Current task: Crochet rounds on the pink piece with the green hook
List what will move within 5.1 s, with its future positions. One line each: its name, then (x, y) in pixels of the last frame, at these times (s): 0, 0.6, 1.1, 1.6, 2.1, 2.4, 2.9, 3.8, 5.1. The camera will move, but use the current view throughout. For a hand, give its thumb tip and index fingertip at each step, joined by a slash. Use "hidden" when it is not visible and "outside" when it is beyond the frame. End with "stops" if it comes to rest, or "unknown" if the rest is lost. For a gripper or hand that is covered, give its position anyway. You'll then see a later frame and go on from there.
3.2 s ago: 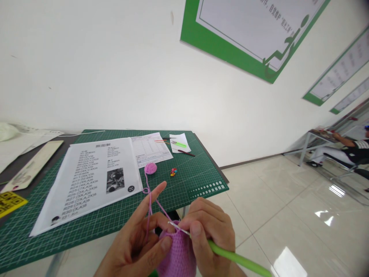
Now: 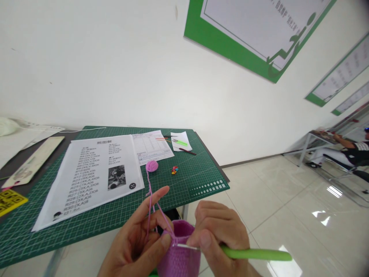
pink crocheted piece: (179, 251) (174, 254) (163, 239) (171, 227) (175, 243) (178, 252) (181, 255) (172, 238) (194, 228)
green crochet hook: (233, 252) (214, 254) (192, 250) (202, 247) (214, 243) (220, 241) (221, 232) (209, 252) (212, 203)
left hand: (171, 228)/(164, 190) (172, 234)/(164, 187) (172, 224)/(153, 189) (169, 221)/(165, 188) (168, 229)/(170, 191) (171, 232)/(172, 193) (174, 234)/(174, 194) (173, 224)/(165, 190) (129, 212)/(130, 185)
right hand: (203, 232)/(193, 259) (182, 225)/(181, 246) (175, 216)/(179, 242) (182, 226)/(183, 236) (188, 221)/(195, 242) (190, 218)/(206, 244) (200, 216)/(214, 244) (192, 228)/(170, 231) (203, 185)/(199, 208)

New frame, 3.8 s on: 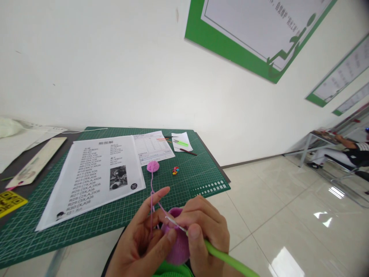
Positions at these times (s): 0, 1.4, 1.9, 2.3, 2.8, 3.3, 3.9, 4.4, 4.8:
pink crocheted piece: (175, 237) (196, 227) (267, 192) (235, 190) (222, 197) (210, 200) (198, 203) (187, 228) (183, 224)
green crochet hook: (212, 250) (214, 202) (284, 179) (256, 187) (249, 195) (236, 195) (219, 190) (203, 203) (207, 208)
small pink yarn ball: (153, 166) (153, 166) (146, 185) (146, 196) (146, 155) stops
left hand: (176, 223)/(167, 190) (132, 211)/(133, 184) (128, 184)/(131, 170) (161, 188)/(160, 177) (157, 155)/(153, 147) unknown
right hand: (195, 227)/(173, 229) (205, 184)/(201, 207) (280, 170)/(276, 180) (254, 172)/(247, 180) (241, 175)/(233, 186) (228, 175)/(219, 189) (208, 174)/(203, 189) (187, 188)/(185, 215) (191, 188)/(186, 214)

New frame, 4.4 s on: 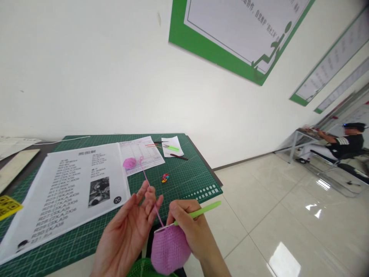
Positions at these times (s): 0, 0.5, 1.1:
pink crocheted piece: (170, 249) (166, 244) (158, 244)
green crochet hook: (189, 216) (193, 222) (194, 241)
left hand: (139, 200)/(150, 187) (153, 222)/(153, 233) (161, 232)/(161, 210)
right hand: (171, 201)/(170, 232) (176, 201)/(171, 230) (167, 212)/(168, 238)

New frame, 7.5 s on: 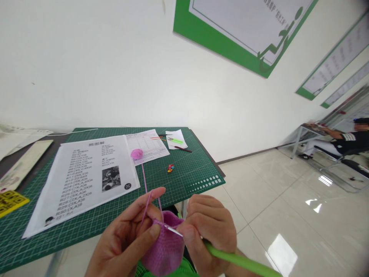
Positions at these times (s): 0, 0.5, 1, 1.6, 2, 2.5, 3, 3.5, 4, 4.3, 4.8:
pink crocheted piece: (164, 245) (172, 249) (165, 234) (163, 217) (168, 233) (169, 246) (170, 240) (170, 242) (171, 246) (172, 250) (173, 257)
green crochet hook: (217, 251) (213, 245) (200, 244) (188, 234) (204, 244) (224, 240) (209, 219) (210, 240) (209, 246) (217, 241) (219, 234)
right hand: (190, 227)/(185, 250) (185, 223)/(178, 236) (172, 205)/(181, 234) (173, 220)/(172, 223) (180, 215)/(190, 238) (189, 213)/(213, 237) (191, 200)/(195, 232) (181, 219)/(188, 240) (180, 219)/(171, 231) (185, 216)/(182, 240) (183, 221)/(184, 247)

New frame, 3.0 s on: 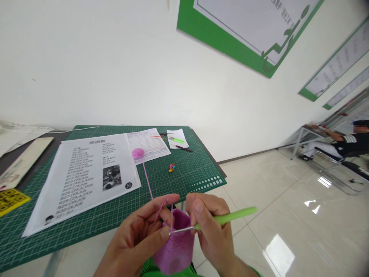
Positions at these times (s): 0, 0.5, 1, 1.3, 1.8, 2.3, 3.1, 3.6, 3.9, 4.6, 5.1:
pink crocheted piece: (174, 243) (173, 245) (174, 249) (175, 254) (177, 261) (178, 261) (168, 227) (169, 235) (168, 243) (173, 248) (172, 236)
green crochet hook: (213, 222) (215, 244) (215, 250) (222, 246) (224, 238) (238, 245) (196, 250) (211, 255) (222, 253) (211, 229) (205, 242)
left hand: (176, 225)/(173, 198) (173, 225)/(168, 185) (174, 227)/(170, 187) (177, 233)/(176, 192) (175, 239)/(177, 196) (179, 238)/(178, 199) (174, 218)/(165, 189) (171, 217)/(163, 188) (169, 222)/(163, 189) (171, 223)/(167, 191) (177, 215)/(163, 187)
right hand: (195, 202)/(199, 235) (185, 222)/(192, 243) (184, 222)/(175, 234) (189, 219)/(186, 243) (188, 224)/(188, 251) (189, 236)/(191, 259) (187, 236)/(176, 230) (188, 229)/(182, 242) (185, 225)/(197, 249) (185, 214)/(176, 226) (176, 204)/(184, 231)

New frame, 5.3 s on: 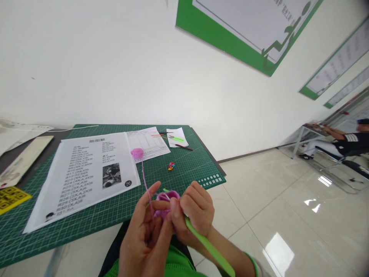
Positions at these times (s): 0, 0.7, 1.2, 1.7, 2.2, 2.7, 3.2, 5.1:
pink crocheted piece: (165, 206) (176, 246) (177, 244) (172, 245) (172, 240) (171, 244) (166, 242) (173, 249)
green crochet hook: (199, 235) (225, 238) (226, 230) (212, 238) (211, 234) (212, 234) (206, 226) hidden
left hand: (177, 209)/(159, 184) (171, 219)/(172, 190) (174, 224)/(173, 192) (174, 224)/(168, 188) (170, 218)/(157, 178) (169, 212)/(161, 179) (164, 209)/(156, 178) unknown
right hand: (176, 199)/(180, 220) (194, 210)/(211, 236) (198, 213)/(214, 236) (183, 207)/(176, 219) (183, 210)/(173, 225) (182, 212)/(179, 232) (156, 254)/(175, 235) outside/(209, 265)

